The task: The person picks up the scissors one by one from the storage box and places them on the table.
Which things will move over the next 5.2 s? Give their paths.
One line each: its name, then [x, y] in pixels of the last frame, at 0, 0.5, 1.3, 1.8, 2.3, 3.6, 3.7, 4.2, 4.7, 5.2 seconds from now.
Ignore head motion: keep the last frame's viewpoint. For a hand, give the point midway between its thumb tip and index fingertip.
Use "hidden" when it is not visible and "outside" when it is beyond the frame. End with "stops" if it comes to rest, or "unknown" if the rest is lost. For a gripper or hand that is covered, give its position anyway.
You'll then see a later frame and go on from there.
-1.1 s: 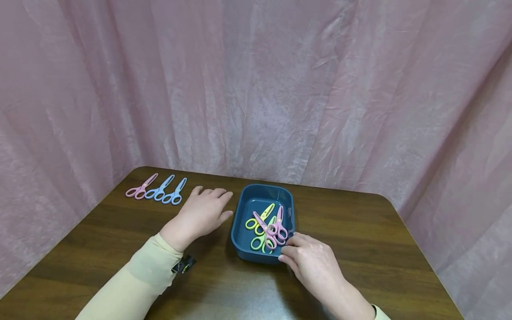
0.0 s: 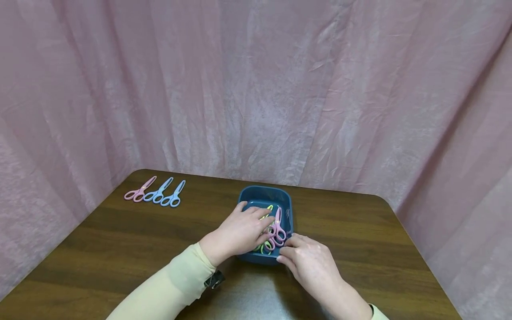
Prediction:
pink scissors: [278, 228] [278, 228] [277, 228] [275, 226] [269, 223] stops

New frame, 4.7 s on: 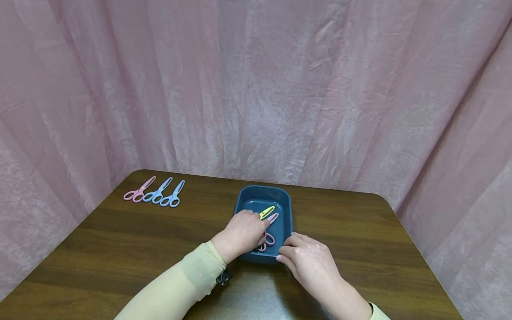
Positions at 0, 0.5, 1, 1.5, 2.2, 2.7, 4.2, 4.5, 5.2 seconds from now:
pink scissors: [266, 223] [268, 221] [264, 214] [246, 210] [230, 206] [222, 205] [215, 216] stops
left hand: [265, 231] [265, 227] [259, 224] [243, 222] [229, 214] [221, 209] [218, 216] [217, 216] [215, 220]

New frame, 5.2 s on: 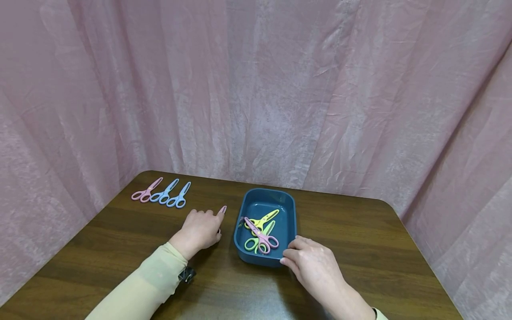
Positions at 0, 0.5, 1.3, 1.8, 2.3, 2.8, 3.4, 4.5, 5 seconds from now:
pink scissors: [219, 218] [219, 218] [219, 217] [216, 219] [215, 221] [214, 218] [211, 208] [204, 200] [200, 198]
left hand: [220, 221] [219, 221] [220, 231] [219, 242] [216, 243] [216, 240] [215, 226] [211, 215] [208, 212]

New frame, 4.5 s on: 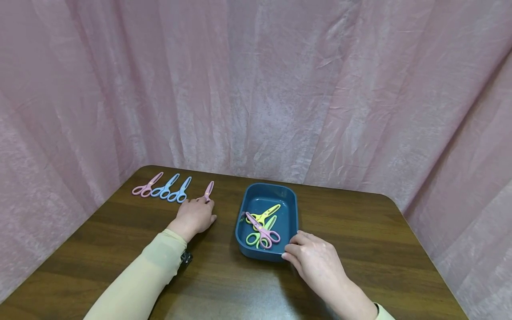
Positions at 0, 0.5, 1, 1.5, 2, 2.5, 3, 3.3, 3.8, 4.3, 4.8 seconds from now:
left hand: [212, 210] [209, 208] [208, 207] [207, 207] [206, 206] [206, 206] [213, 201] [221, 200] [251, 212] [265, 223] [269, 229]

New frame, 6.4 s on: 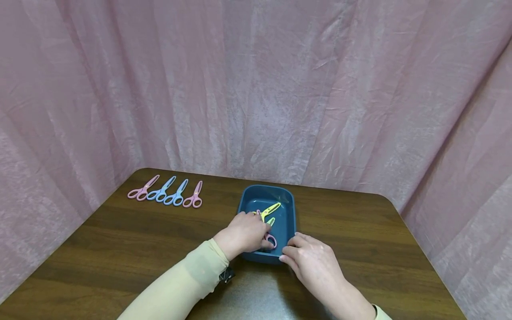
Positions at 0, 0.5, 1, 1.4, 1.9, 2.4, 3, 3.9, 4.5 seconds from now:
pink scissors: [265, 231] [264, 228] [265, 224] [266, 224] [267, 224] [267, 224] [270, 222] [261, 215] [249, 216]
left hand: [267, 242] [266, 242] [264, 239] [264, 240] [263, 239] [264, 238] [268, 234] [260, 229] [248, 231]

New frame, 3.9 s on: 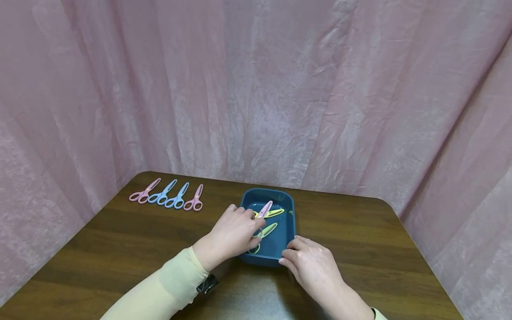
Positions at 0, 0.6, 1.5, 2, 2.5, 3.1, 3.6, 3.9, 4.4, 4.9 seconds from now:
pink scissors: [261, 217] [250, 217] [230, 213] [219, 211] [217, 217] [219, 223] stops
left hand: [260, 232] [248, 234] [229, 228] [220, 224] [217, 230] [217, 238] [218, 240] [218, 241] [219, 241] [220, 251]

